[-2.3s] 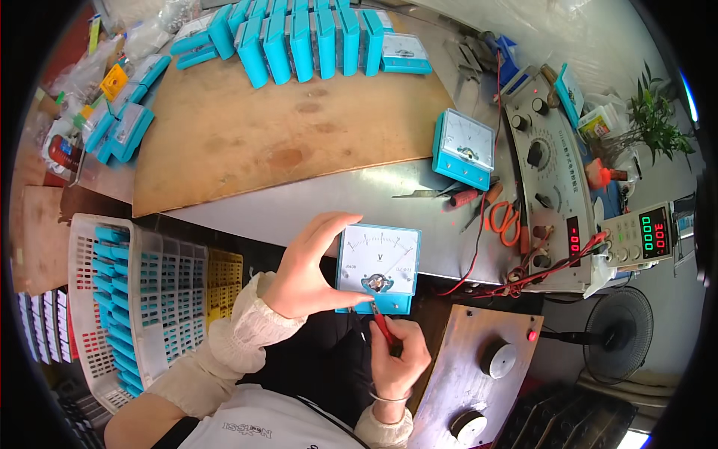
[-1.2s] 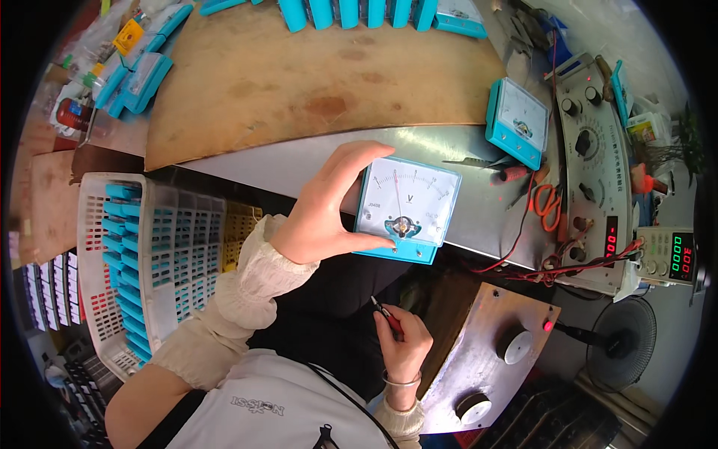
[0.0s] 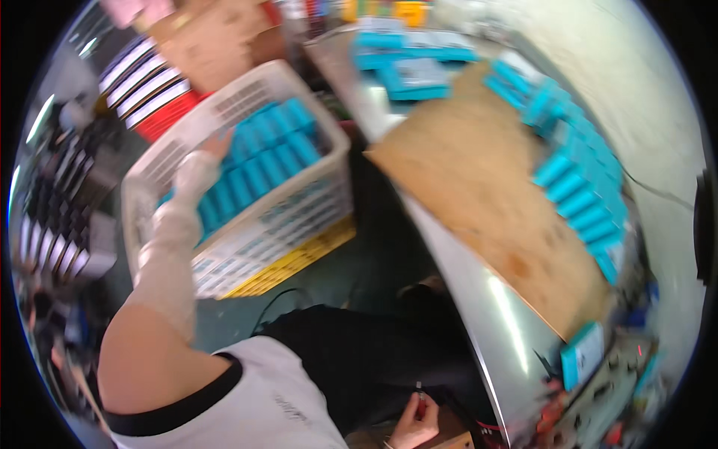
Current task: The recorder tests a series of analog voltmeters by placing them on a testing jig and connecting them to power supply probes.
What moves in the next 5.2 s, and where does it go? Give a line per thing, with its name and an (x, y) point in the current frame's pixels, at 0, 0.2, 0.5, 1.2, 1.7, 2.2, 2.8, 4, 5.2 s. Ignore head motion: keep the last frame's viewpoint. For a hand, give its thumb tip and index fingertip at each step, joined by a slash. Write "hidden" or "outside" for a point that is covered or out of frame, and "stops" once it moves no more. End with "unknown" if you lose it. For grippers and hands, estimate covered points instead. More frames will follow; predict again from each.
turquoise analog voltmeter: (554, 167) (554, 167) (554, 167) (487, 233) (481, 303) (477, 350) (474, 349) (467, 350) outside
red alligator clip test lead: (421, 404) (421, 402) (420, 392) (425, 413) (428, 425) (438, 394) (450, 402) (448, 393) (460, 398)
black alligator clip test lead: (418, 395) (419, 389) (418, 378) (427, 397) (432, 408) (443, 372) (449, 380) (449, 383) hidden
left hand: (260, 130)/(262, 114) (268, 120)/(252, 89) (475, 121)/(485, 95) (512, 267)/(543, 239) (449, 317)/(493, 279) (451, 349)/(518, 312) (447, 354)/(517, 319) (462, 357)/(531, 317) (442, 373)/(470, 371)
right hand: (436, 398)/(445, 398) (433, 402)/(441, 402) (425, 388)/(435, 388) (425, 410)/(434, 411) (391, 429)/(399, 435) (430, 373)/(444, 377) (443, 401)/(452, 413) (452, 389)/(490, 401) outside

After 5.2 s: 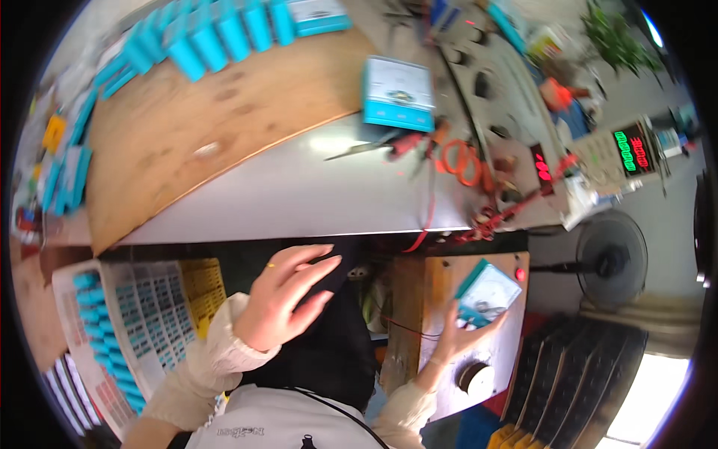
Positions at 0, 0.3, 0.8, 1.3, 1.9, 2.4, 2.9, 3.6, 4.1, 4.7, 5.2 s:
turquoise analog voltmeter: (487, 295) (317, 229) (316, 237) (317, 240) (313, 234) (104, 306) (73, 365) hidden hidden hidden hidden
turquoise analog voltmeter: (183, 49) (183, 49) (183, 49) (183, 49) (183, 49) (183, 49) (183, 49) (183, 49) (201, 55) (263, 171) (265, 221)
red alligator clip test lead: (332, 287) (340, 283) (333, 296) (328, 300) (367, 314) (224, 341) (297, 308) (346, 314) (355, 313) (363, 312) (305, 299)
black alligator clip test lead: hidden hidden (302, 299) (296, 304) (203, 332) (140, 347) (283, 297) (332, 302) (338, 303) (344, 304) (286, 279)
left hand: (284, 293)/(291, 265) (322, 281)/(304, 208) (309, 277)/(283, 194) (307, 273)/(293, 185) (267, 268)/(226, 212) (114, 318)/(78, 309) (81, 341)/(64, 345) (82, 326)/(65, 322) (208, 71)/(201, 39) (265, 193)/(259, 135) (271, 256)/(231, 164)
right hand: (485, 271)/(521, 287) (314, 289)/(388, 239) (324, 305)/(382, 266) (319, 309)/(375, 270) (317, 289)/(329, 284) (214, 310)/(225, 308) (253, 305)/(259, 297) (339, 306)/(348, 298) (348, 317)/(358, 309) (360, 354)/(372, 349) (284, 290)/(293, 284)

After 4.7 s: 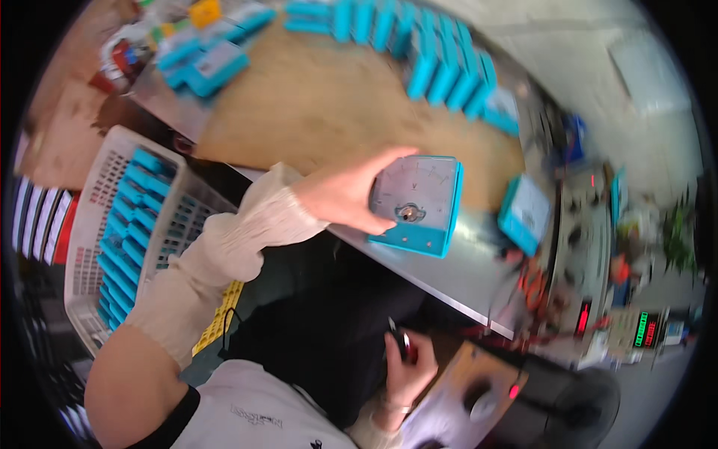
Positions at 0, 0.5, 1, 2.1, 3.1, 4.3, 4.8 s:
turquoise analog voltmeter: (416, 205) (424, 256) (427, 262) (425, 271) (484, 432) (436, 313) (437, 314)
red alligator clip test lead: (409, 351) (399, 324) (417, 330) (398, 324) hidden (409, 350) (408, 351)
black alligator clip test lead: (397, 338) (393, 302) (394, 309) (388, 313) hidden (401, 347) (403, 348)
left hand: (409, 224)/(423, 172) (400, 280)/(425, 196) (399, 284)/(422, 194) (399, 293)/(427, 192) (397, 370)/(425, 359) (416, 333)/(458, 264) (419, 332)/(470, 265)
right hand: (387, 383)/(399, 383) (384, 309)/(398, 309) (405, 331)/(424, 332) (387, 323)/(407, 321) (474, 419)/(479, 447) (401, 349)/(455, 339) (402, 351)/(456, 340)

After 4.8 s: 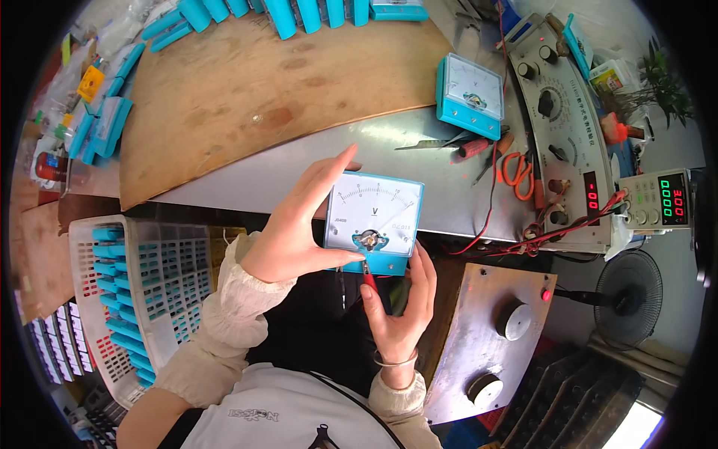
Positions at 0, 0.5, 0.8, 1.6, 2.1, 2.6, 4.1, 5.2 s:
turquoise analog voltmeter: (374, 222) (373, 225) (354, 232) (319, 230) (368, 214) (370, 217) hidden hidden
turquoise analog voltmeter: (280, 18) (280, 18) (280, 18) (280, 18) (280, 18) (280, 18) (280, 18) (239, 138)
red alligator clip test lead: (369, 282) (378, 286) (367, 291) (346, 291) (369, 290) (382, 322) (336, 311) (362, 311)
black alligator clip test lead: (340, 286) (346, 291) (328, 299) (306, 302) (352, 273) (366, 308) hidden (353, 300)
left hand: (361, 255)/(360, 143) (360, 256)/(352, 152) (338, 262)/(330, 178) (325, 252)/(301, 171) (347, 248)/(326, 169) (360, 249)/(339, 168) (70, 247)/(57, 252) (359, 141)/(371, 88)
right hand: (366, 284)/(421, 241) (369, 289)/(415, 274) (353, 295)/(368, 281) (354, 284)/(366, 270) (343, 297)/(357, 280) (357, 314)/(369, 304) (298, 276)/(306, 268) (381, 336)/(389, 335)

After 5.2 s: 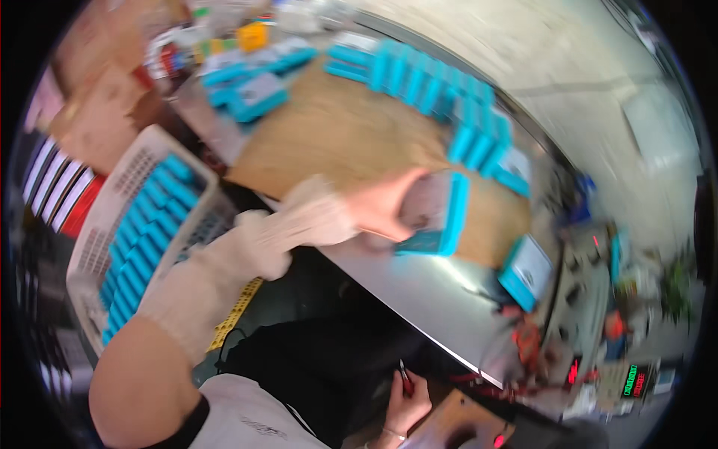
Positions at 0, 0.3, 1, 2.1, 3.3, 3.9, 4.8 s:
turquoise analog voltmeter: (432, 213) (455, 316) (451, 324) (454, 329) outside (461, 355) (473, 347)
red alligator clip test lead: (408, 385) (420, 389) (425, 377) (415, 371) hidden (425, 386) (429, 379)
black alligator clip test lead: (404, 374) (415, 373) (413, 356) (410, 359) hidden hidden (428, 369)
left hand: (479, 253)/(494, 219) (418, 338)/(461, 287) (420, 341)/(462, 283) (418, 346)/(458, 282) (429, 373)/(450, 369) (426, 378)/(468, 344) (442, 361)/(481, 315)
right hand: (417, 409)/(423, 411) (399, 396)/(411, 398) (404, 368)/(423, 370) (403, 369)/(420, 371) outside (419, 383)/(467, 405) (422, 378)/(466, 382)

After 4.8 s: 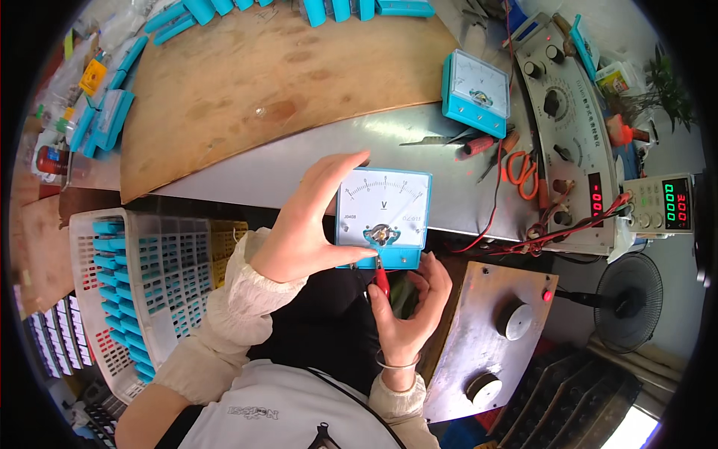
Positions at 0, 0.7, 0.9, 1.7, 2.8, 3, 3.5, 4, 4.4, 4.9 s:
turquoise analog voltmeter: (383, 218) (327, 222) (320, 221) (240, 202) hidden hidden hidden hidden hidden hidden
turquoise analog voltmeter: (314, 12) (314, 12) (314, 12) (314, 12) (314, 12) (314, 12) (261, 20) (299, 43) (294, 46) (269, 64)
red alligator clip test lead: (381, 281) (353, 282) (348, 281) (382, 293) (374, 277) (391, 267) (383, 293) (411, 287) (399, 291) (394, 288)
black alligator clip test lead: (355, 283) (319, 293) (315, 293) (279, 276) (362, 269) (379, 256) (370, 284) (402, 280) (390, 282) (385, 279)
left hand: (372, 252)/(368, 154) (316, 251)/(297, 172) (320, 248)/(299, 170) (286, 267)/(215, 202) (123, 323)/(113, 310) (111, 314)/(97, 312) (232, 55)/(219, 33) (265, 91)/(255, 67) (293, 85)/(293, 50) (245, 93)/(251, 54)
right hand: (374, 282)/(435, 250) (346, 286)/(360, 275) (348, 280)/(361, 267) (319, 294)/(332, 292) (376, 262)/(388, 259) (387, 267)/(401, 263) (342, 284)/(357, 276) (391, 287)/(400, 286) (377, 286)/(389, 282) (380, 284)/(391, 280)

